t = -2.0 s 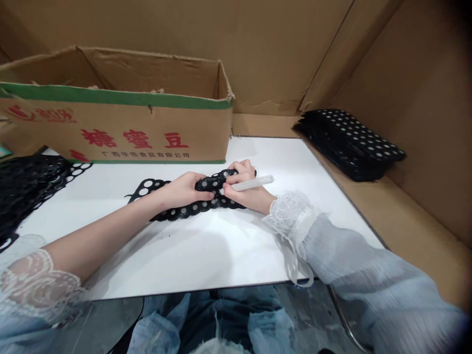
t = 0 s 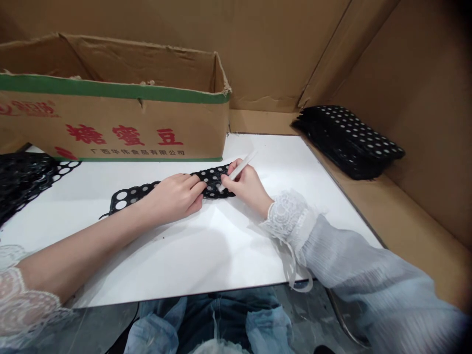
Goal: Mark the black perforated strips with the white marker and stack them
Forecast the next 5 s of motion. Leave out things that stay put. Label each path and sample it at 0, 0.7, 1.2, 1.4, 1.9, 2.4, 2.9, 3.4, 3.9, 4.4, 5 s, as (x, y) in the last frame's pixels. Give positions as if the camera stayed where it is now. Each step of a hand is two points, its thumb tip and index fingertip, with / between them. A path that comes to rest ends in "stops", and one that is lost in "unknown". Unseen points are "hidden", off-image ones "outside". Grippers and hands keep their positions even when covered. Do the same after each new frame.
black perforated fabric strip: (198, 179) (166, 186) (167, 186) (167, 187) (166, 186) (163, 187) (193, 187) (187, 194) (191, 205) stops
left hand: (201, 197)/(200, 191) (208, 192)/(204, 198) (209, 191)/(202, 197) (208, 194)/(203, 198) (209, 195)/(202, 199) (207, 189)/(198, 196) (176, 195)/(180, 196) (189, 181)/(189, 178) (205, 176)/(209, 174) (206, 174)/(207, 180) (206, 174)/(207, 181)
right hand: (224, 177)/(231, 175) (225, 180)/(228, 179) (225, 181)/(229, 179) (224, 180)/(229, 178) (222, 181)/(226, 179) (221, 184)/(224, 181) (220, 177)/(226, 179) (225, 164)/(232, 167) (225, 165)/(231, 167) (226, 164)/(231, 174) (224, 167)/(232, 181)

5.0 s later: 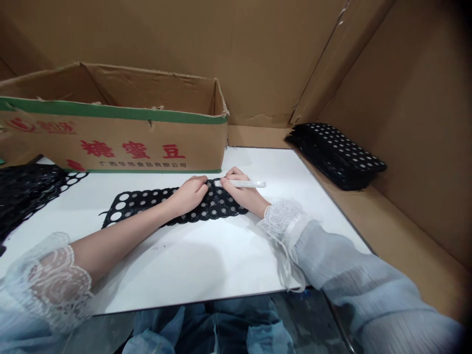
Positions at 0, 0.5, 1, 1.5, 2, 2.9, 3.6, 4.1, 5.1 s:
white marker: (241, 184) (232, 190) (244, 184) (242, 188) (244, 184) (245, 195) (249, 192) (251, 194) (242, 196)
left hand: (206, 184)/(206, 191) (205, 184)/(205, 191) (207, 186)/(205, 191) (210, 193)/(203, 194) (210, 191)/(205, 191) (212, 200)/(206, 201) (212, 189)/(209, 190) (215, 199)/(209, 201) (216, 198)/(209, 200)
right hand: (223, 179)/(230, 192) (217, 181)/(219, 188) (223, 185)/(232, 196) (221, 188)/(228, 199) (222, 186)/(230, 198) (223, 195)/(232, 204) (226, 191)/(227, 203) (230, 192)/(240, 204) (224, 189)/(229, 200)

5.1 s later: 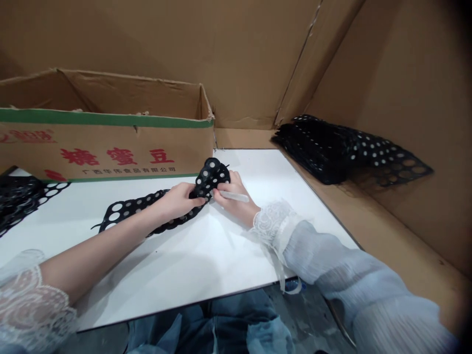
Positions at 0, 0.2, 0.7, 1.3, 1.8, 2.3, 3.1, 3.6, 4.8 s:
black perforated fabric strip: (181, 217) (178, 215) (162, 200) (164, 202) (163, 201) (162, 199) (175, 220) (163, 202) (162, 202)
white marker: (232, 196) (237, 192) (244, 189) (245, 190) (248, 189) (250, 187) (249, 189) (236, 198) (236, 199)
left hand: (206, 199)/(200, 203) (205, 201)/(203, 201) (212, 193)/(209, 196) (204, 191)/(213, 197) (203, 192)/(208, 194) (203, 197)/(209, 195) (213, 189)/(209, 195) (212, 190)/(205, 196) (212, 194)/(206, 198)
right hand: (214, 191)/(219, 201) (218, 190)/(225, 203) (224, 185)/(225, 198) (226, 188)/(228, 200) (226, 189)/(229, 202) (227, 186)/(230, 198) (227, 185)/(231, 199) (217, 188)/(221, 196) (218, 191)/(223, 198)

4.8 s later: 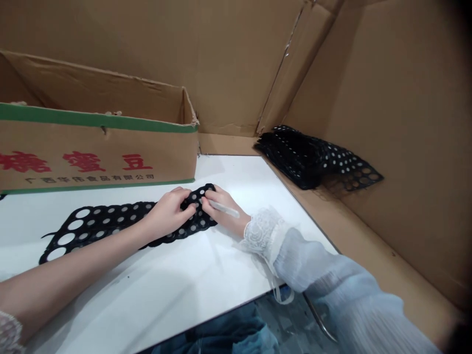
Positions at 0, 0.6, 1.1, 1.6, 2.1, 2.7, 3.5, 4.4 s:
black perforated fabric strip: (136, 214) (141, 210) (138, 211) (147, 237) (149, 239) (138, 213) (140, 217) (143, 214)
white marker: (222, 207) (234, 196) (233, 198) (235, 198) (226, 204) (235, 192) (236, 194) (238, 190)
left hand: (196, 203)/(189, 208) (202, 215)/(195, 207) (200, 213)/(193, 211) (200, 211)/(199, 206) (199, 208)/(201, 199) (205, 230)/(203, 201) (201, 212)/(191, 219) (204, 222)/(193, 225)
right hand: (203, 199)/(208, 207) (212, 199)/(220, 210) (213, 206)/(223, 216) (212, 203)/(224, 212) (206, 200)/(214, 209) (216, 200)/(224, 209) (218, 206)/(225, 213) (219, 193)/(224, 205)

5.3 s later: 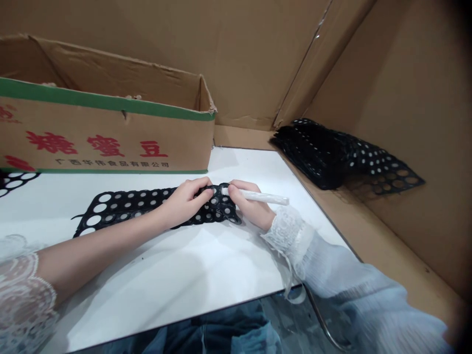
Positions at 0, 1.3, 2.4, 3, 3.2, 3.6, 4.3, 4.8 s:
black perforated fabric strip: (156, 201) (150, 203) (163, 208) (160, 199) stops
white marker: (257, 197) (246, 176) (244, 173) (255, 183) stops
left hand: (213, 190)/(208, 198) (221, 198)/(216, 195) outside (215, 186)/(219, 190) (220, 189)/(220, 191) (222, 190)/(216, 193) (224, 192)/(216, 190) (223, 196)/(213, 196)
right hand: (229, 188)/(236, 201) (230, 175)/(237, 186) (227, 177)/(233, 181) (234, 182)/(239, 194) (235, 184)/(242, 195) (233, 186)/(242, 194) (236, 189)/(246, 197) (234, 190)/(240, 199)

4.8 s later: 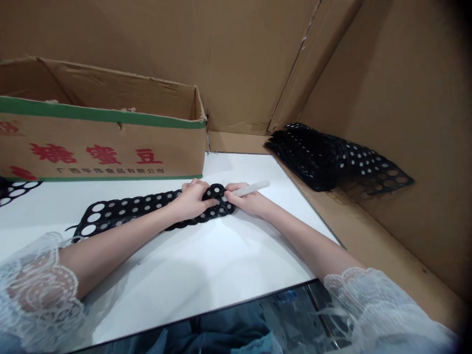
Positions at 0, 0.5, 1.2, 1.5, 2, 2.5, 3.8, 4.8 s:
white marker: (248, 190) (238, 199) (250, 187) (249, 191) (249, 191) (263, 177) (255, 182) (247, 200)
left hand: (217, 200)/(207, 200) (215, 194)/(206, 198) (222, 205)/(210, 206) (219, 202)/(210, 203) (221, 199)/(213, 200) (218, 185)/(212, 193) (221, 189)/(214, 194) (221, 193)/(220, 196)
right hand: (227, 194)/(233, 202) (222, 189)/(227, 198) (228, 195)/(236, 205) (223, 194)/(230, 204) (229, 194)/(235, 203) (235, 183)/(229, 191) (231, 181)/(229, 192) (224, 189)/(226, 198)

